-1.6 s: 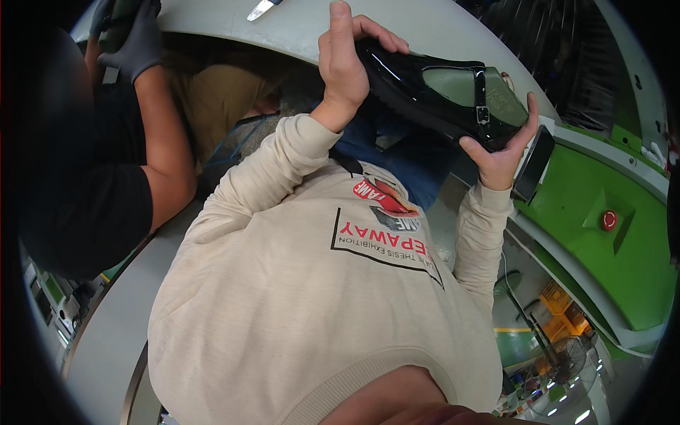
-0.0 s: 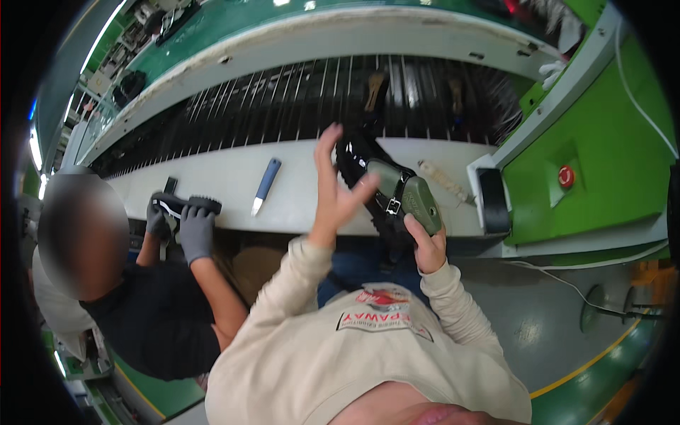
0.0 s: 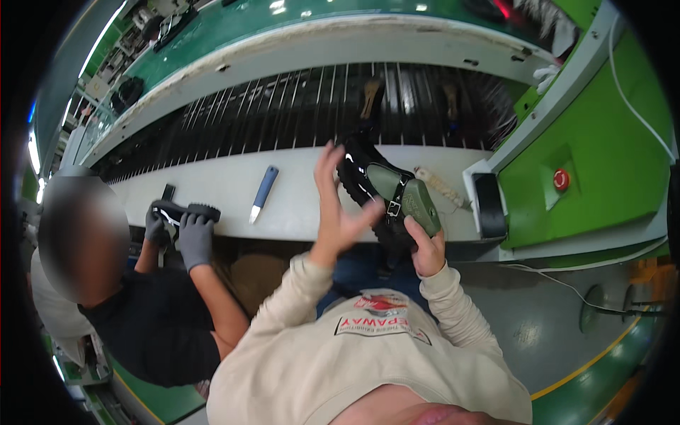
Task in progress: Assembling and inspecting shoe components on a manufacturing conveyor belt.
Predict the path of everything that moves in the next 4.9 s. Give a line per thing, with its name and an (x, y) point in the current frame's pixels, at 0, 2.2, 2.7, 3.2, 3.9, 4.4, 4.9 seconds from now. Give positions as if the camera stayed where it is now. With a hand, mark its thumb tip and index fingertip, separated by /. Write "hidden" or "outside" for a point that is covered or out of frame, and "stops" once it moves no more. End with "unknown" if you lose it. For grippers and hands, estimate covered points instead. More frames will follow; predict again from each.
black rubber sole: hidden hidden hidden (364, 122) (403, 208) (403, 182) (383, 193)
right hand: (404, 223)/(410, 194) (551, 29)/(573, 35) outside (410, 47)/(449, 14) (413, 223)/(418, 203) (426, 163)/(439, 146) (408, 135)/(401, 133)

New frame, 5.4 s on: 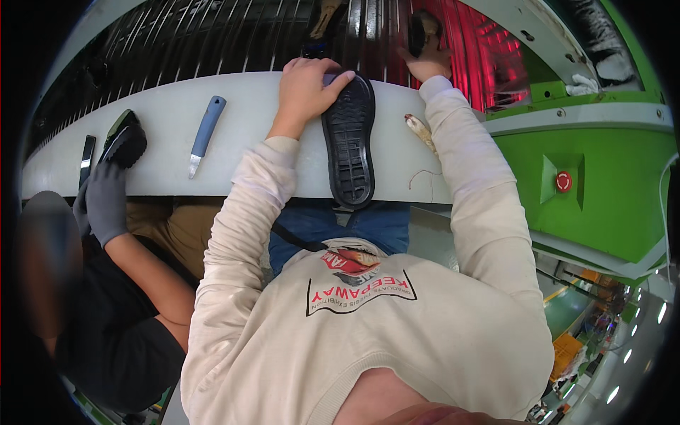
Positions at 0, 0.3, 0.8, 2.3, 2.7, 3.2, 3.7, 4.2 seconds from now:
black rubber sole: (350, 138) (371, 134) (346, 129) (404, 102) (403, 105) (404, 103) (406, 105) (397, 111)
black patent shoe upper on green last: (424, 32) (457, 49) (439, 108) (392, 173) (392, 177) (390, 179) (390, 181) (385, 182)
left hand: (350, 75)/(334, 69) (356, 74)/(343, 71) (341, 61)/(333, 61) (434, 164)/(423, 79) (434, 163)/(422, 84) (427, 159)/(419, 83) (428, 158)/(420, 88) (422, 161)/(406, 97)
right hand: (398, 49)/(436, 32) (440, 41)/(445, 38) (433, 136)/(442, 112) (365, 234)/(410, 184) (365, 236)/(411, 185) (366, 236)/(411, 186) (364, 236)/(410, 186) (363, 239)/(406, 187)

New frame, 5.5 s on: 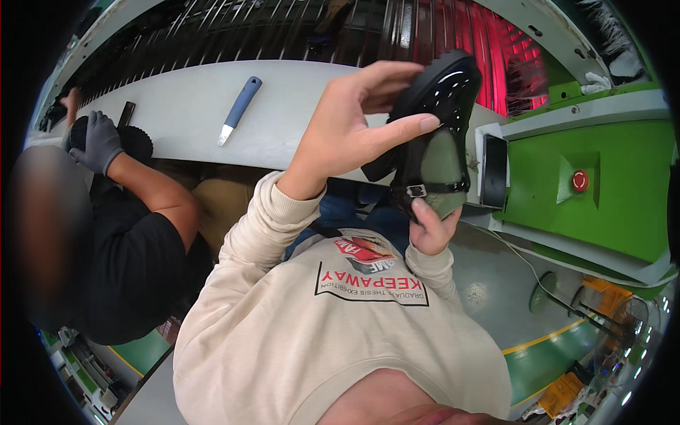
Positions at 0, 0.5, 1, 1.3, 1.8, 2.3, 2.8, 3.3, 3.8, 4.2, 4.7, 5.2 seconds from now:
black rubber sole: (402, 117) (416, 127) (410, 137) (400, 109) (387, 152) (397, 149) (396, 148) (397, 140) (394, 138) (391, 139) (411, 123) (437, 103)
black patent shoe upper on green last: (438, 143) (451, 144) (452, 138) (437, 129) (389, 179) (391, 180) (393, 177) (394, 168) (387, 159) (397, 176) (410, 170) (373, 104)
left hand: (431, 125)/(425, 71) (425, 127)/(422, 99) (421, 120)/(419, 105) (393, 127)/(394, 112) (351, 187)/(352, 151) (363, 151)/(362, 144) (367, 188)/(372, 140) (368, 180)/(384, 126) (363, 171)/(369, 122) (373, 184)/(367, 122) (378, 166)/(376, 120) (395, 132)/(378, 54)
right hand: (415, 204)/(442, 161) (439, 196)/(451, 158) (439, 194)/(451, 156) (432, 193)/(461, 146) (431, 204)/(399, 187) (428, 200)/(395, 190) (436, 198)/(400, 180) (430, 192)/(400, 169) (434, 194)/(416, 163) (448, 227)/(443, 189) (456, 216)/(462, 172) (518, 94)/(499, 25)

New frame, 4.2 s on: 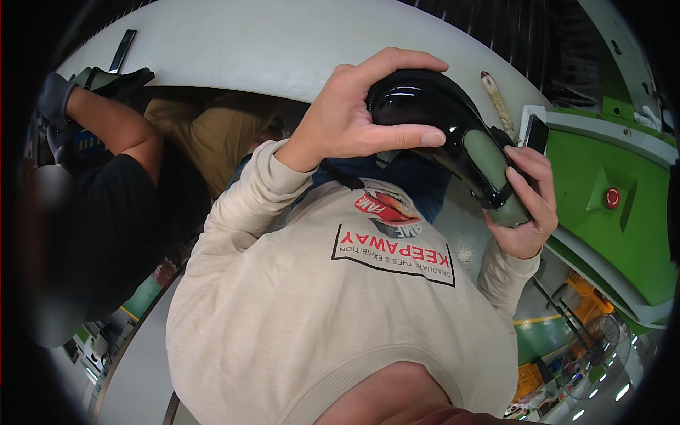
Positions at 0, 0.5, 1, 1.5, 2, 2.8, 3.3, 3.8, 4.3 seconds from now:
black rubber sole: (459, 96) (493, 87) (533, 79) (534, 93) (534, 107) (550, 140) (536, 197) (546, 171) (539, 162)
black patent shoe upper on green last: (457, 138) (471, 135) (469, 52) (487, 63) (495, 80) (530, 131) (513, 201) (515, 169) (496, 148)
left hand: (432, 141)/(441, 69) (436, 120)/(441, 69) (483, 93)/(486, 2) (484, 107)/(496, 22) (480, 119)/(493, 41) (497, 170)/(531, 94) (484, 218)/(519, 144) (491, 204)/(514, 122) (483, 180)/(489, 94)
right hand: (490, 204)/(502, 167) (503, 196)/(526, 156) (622, 118)/(618, 44) (606, 110)/outside (569, 88)/(534, 36) (581, 146)/(550, 82) (546, 219)/(547, 169) (550, 184)/(549, 140) (526, 178)/(541, 127)

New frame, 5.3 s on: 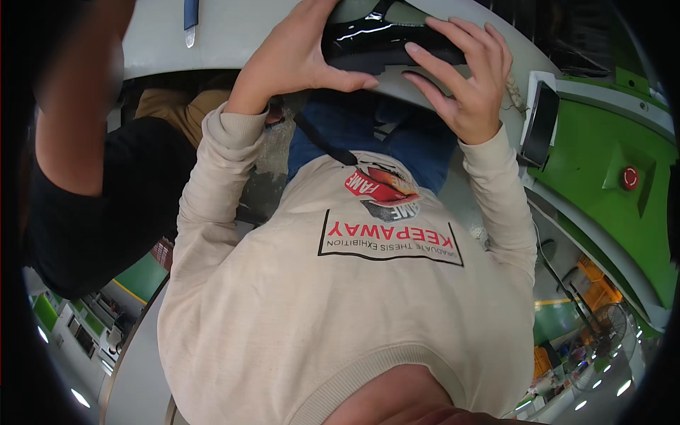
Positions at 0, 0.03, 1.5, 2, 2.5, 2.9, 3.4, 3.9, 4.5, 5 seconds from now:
black rubber sole: (398, 57) (397, 55) (412, 64) (431, 67) (398, 17) (406, 49) (409, 48) (401, 61) (382, 56) (380, 53)
black patent shoe upper on green last: (393, 30) (392, 29) (409, 38) (425, 43) outside (418, 24) (420, 29) (414, 36) (398, 32) (401, 30)
left hand: (376, 85)/outside (374, 83)/outside (401, 69)/outside (408, 66)/outside (404, 31)/outside (391, 55)/outside (404, 49)/outside (399, 66)/outside outside outside
right hand: (421, 74)/(417, 45) (416, 73)/(411, 44) (433, 82)/(451, 12) (422, 73)/(448, 21) (420, 94)/(499, 6) (422, 76)/(480, 11) (420, 80)/(487, 14) (422, 97)/(511, 42) (410, 78)/(483, 28) (410, 86)/(508, 41)

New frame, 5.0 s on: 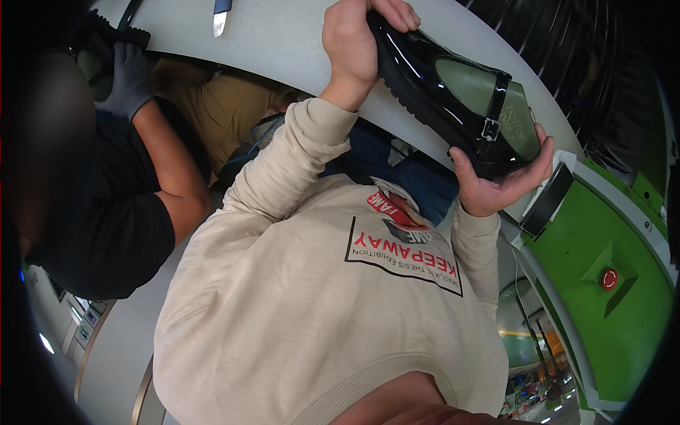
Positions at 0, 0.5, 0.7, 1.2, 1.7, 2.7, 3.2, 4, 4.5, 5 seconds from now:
black rubber sole: (430, 115) (417, 107) (400, 79) (466, 54) (547, 37) hidden hidden hidden hidden hidden
black patent shoe upper on green last: (459, 98) (449, 91) (438, 91) (446, 110) (584, 61) hidden hidden hidden hidden hidden
left hand: outside/(396, 25) outside outside (525, 125)/(539, 90) outside outside (353, 404)/(410, 405) outside (551, 75)/(546, 64) (534, 71)/(531, 62)
right hand: (445, 147)/(553, 138) (469, 155)/(514, 113) (431, 172)/(490, 143) (417, 170)/(480, 188) (543, 174)/(588, 150) unknown

